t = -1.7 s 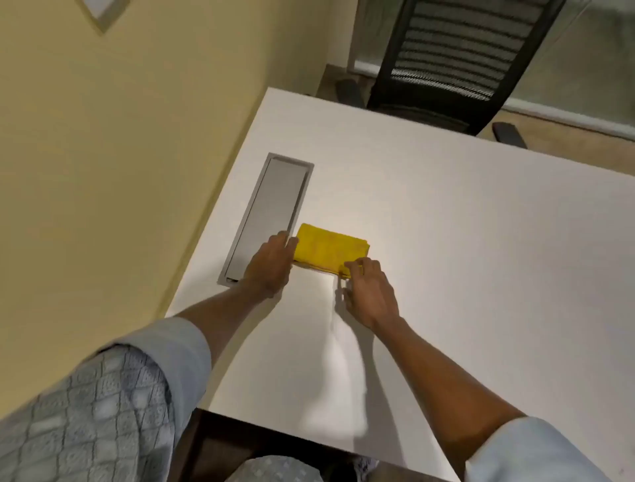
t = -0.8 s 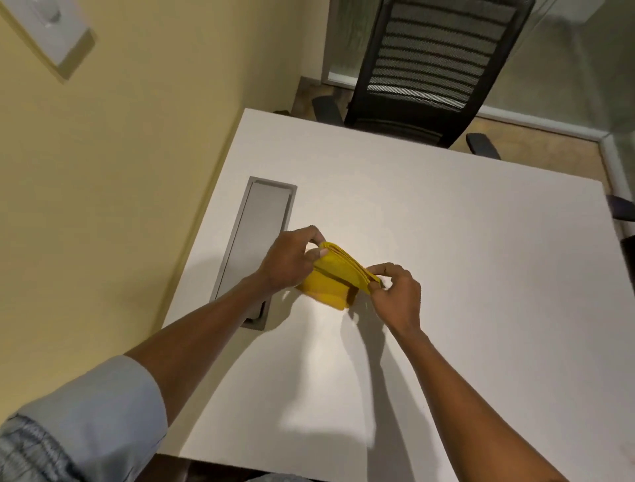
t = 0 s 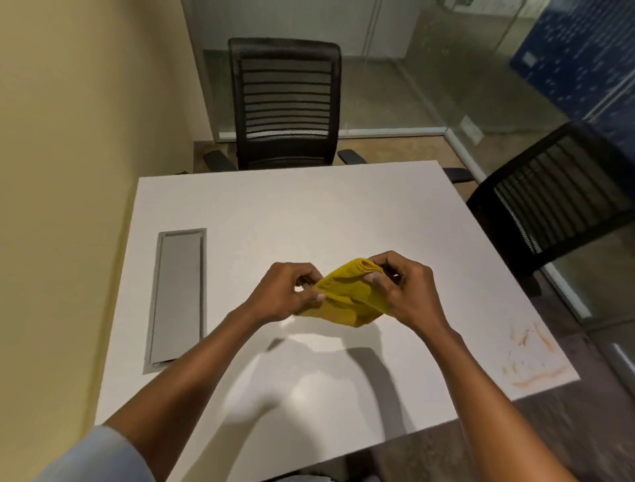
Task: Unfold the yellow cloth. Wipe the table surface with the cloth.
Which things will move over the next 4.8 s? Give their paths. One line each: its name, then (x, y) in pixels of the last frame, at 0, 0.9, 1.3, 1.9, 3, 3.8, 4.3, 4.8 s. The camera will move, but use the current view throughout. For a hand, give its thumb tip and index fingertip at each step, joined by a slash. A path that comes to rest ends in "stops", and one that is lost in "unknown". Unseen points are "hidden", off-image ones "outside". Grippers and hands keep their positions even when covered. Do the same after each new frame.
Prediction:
yellow cloth: (347, 293) (509, 407) (605, 473) (556, 405) (492, 369) (505, 363) (505, 360) (501, 350)
left hand: (322, 297)/(319, 290) (495, 379)/(494, 392) (575, 419)/(573, 433) (521, 366)/(511, 357) (450, 359)/(444, 333) (459, 363)/(454, 333) stops
right hand: (369, 274)/(366, 271) (512, 445)/(509, 430) (591, 473)/(617, 456) (583, 399)/(575, 378) (477, 390)/(486, 364) (487, 376)/(499, 353) (495, 379)/(503, 346) (490, 367)/(496, 335)

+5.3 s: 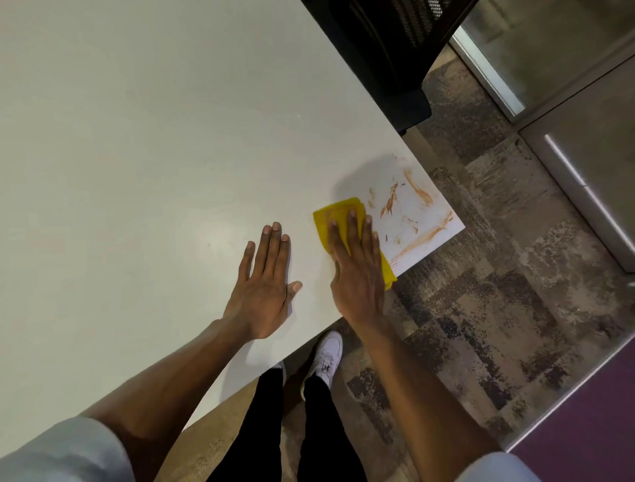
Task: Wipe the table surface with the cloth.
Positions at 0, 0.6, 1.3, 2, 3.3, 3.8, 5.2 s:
yellow cloth: (349, 238) (357, 235) (341, 250) (345, 257) (382, 231) (389, 236) (403, 234)
left hand: (295, 278)/(281, 237) (295, 278)/(281, 236) (295, 278)/(282, 237) (295, 278)/(280, 237) (343, 285)/(305, 220) (345, 286)/(306, 219) (358, 274)/(315, 203)
right hand: (345, 262)/(341, 219) (349, 258)/(349, 214) (332, 273)/(334, 232) (342, 283)/(339, 240) (379, 259)/(376, 213) (384, 264)/(387, 219) (391, 260)/(406, 213)

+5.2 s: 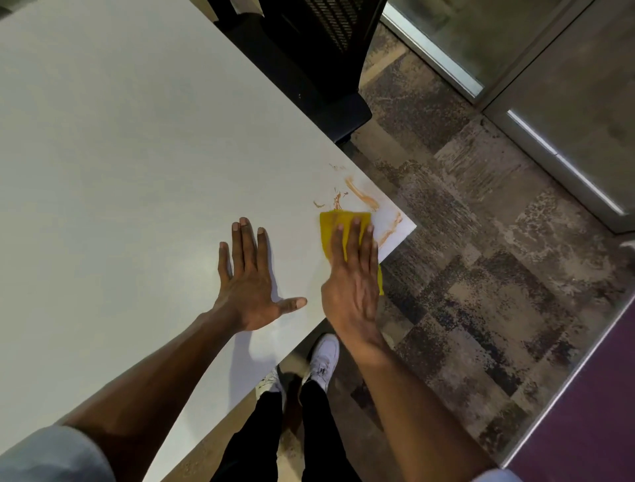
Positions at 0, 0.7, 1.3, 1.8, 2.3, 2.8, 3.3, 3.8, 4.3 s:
yellow cloth: (349, 246) (357, 241) (337, 276) (339, 265) (381, 225) (378, 225) (362, 231) (343, 253) (339, 265)
right hand: (343, 275)/(348, 225) (341, 260)/(358, 222) (316, 292)/(344, 262) (323, 290)/(343, 253) (365, 252)/(387, 214) (365, 255)/(383, 212) (363, 271)/(366, 218) (344, 297)/(346, 242) (336, 314)/(337, 260)

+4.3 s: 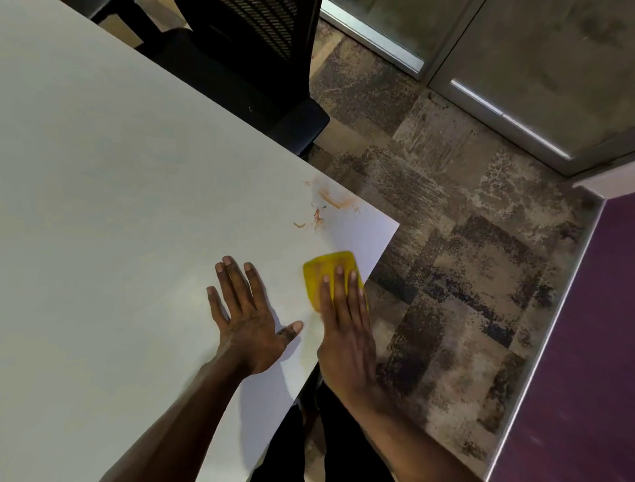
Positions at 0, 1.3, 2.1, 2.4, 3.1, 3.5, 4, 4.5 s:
yellow cloth: (334, 283) (341, 269) (349, 200) (336, 262) (334, 252) (335, 198) (314, 185) (300, 227)
right hand: (342, 332)/(331, 279) (351, 313)/(336, 262) (342, 221)/(344, 176) (341, 299)/(328, 252) (341, 291)/(324, 241) (333, 227)/(327, 181) (312, 215)/(302, 170) (309, 254)/(284, 216)

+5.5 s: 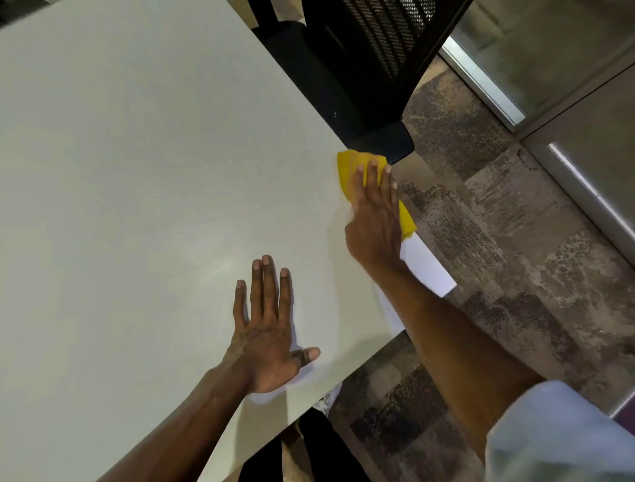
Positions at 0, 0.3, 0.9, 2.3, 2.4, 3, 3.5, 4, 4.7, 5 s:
yellow cloth: (372, 192) (324, 231) (346, 308) (374, 287) (327, 324) (379, 212) (351, 181) (335, 244) (320, 255) (307, 356)
left hand: (320, 340)/(280, 268) (321, 339)/(278, 268) (323, 348)/(279, 269) (271, 419)/(265, 285) (271, 419)/(265, 284) (274, 416)/(268, 286) (274, 418)/(270, 288) (274, 416)/(273, 293) (275, 417)/(271, 292) (275, 416)/(267, 286)
right hand: (366, 219)/(364, 169) (326, 261)/(302, 221) (351, 345)/(335, 296) (362, 314)/(364, 266) (320, 354)/(315, 307) (360, 220)/(374, 179) (351, 211)/(336, 165) (328, 274)/(326, 228) (319, 291)/(306, 242) (297, 406)/(289, 347)

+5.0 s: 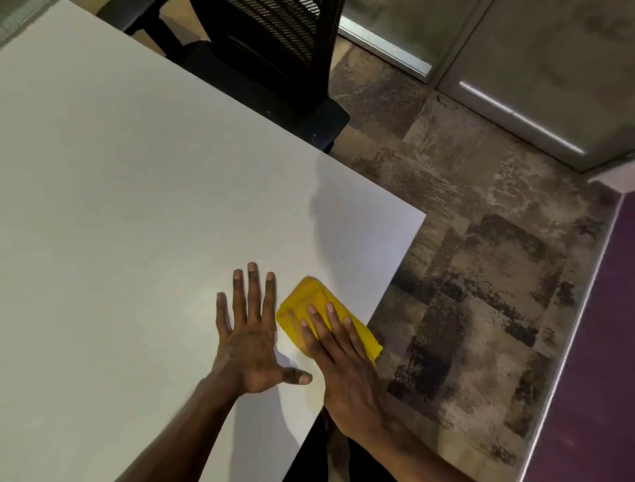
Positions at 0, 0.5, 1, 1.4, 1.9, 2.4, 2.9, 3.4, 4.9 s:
yellow cloth: (325, 321) (372, 261) (372, 313) (377, 343) (391, 301) (407, 265) (407, 261) (411, 248) (415, 231)
left hand: (318, 380)/(267, 276) (321, 377)/(270, 274) (310, 305)/(271, 280) (379, 251)/(347, 217) (377, 248)/(350, 209) (375, 249)/(352, 210) (386, 253)/(349, 210) (387, 254)/(353, 211) (399, 256)/(353, 212)
right hand: (334, 367)/(307, 319) (358, 286)/(366, 250) (362, 331)/(384, 306) (373, 357)/(392, 325) (389, 310)/(403, 287) (405, 276)/(416, 256) (401, 278)/(420, 258) (406, 265)/(422, 244) (422, 241)/(428, 222)

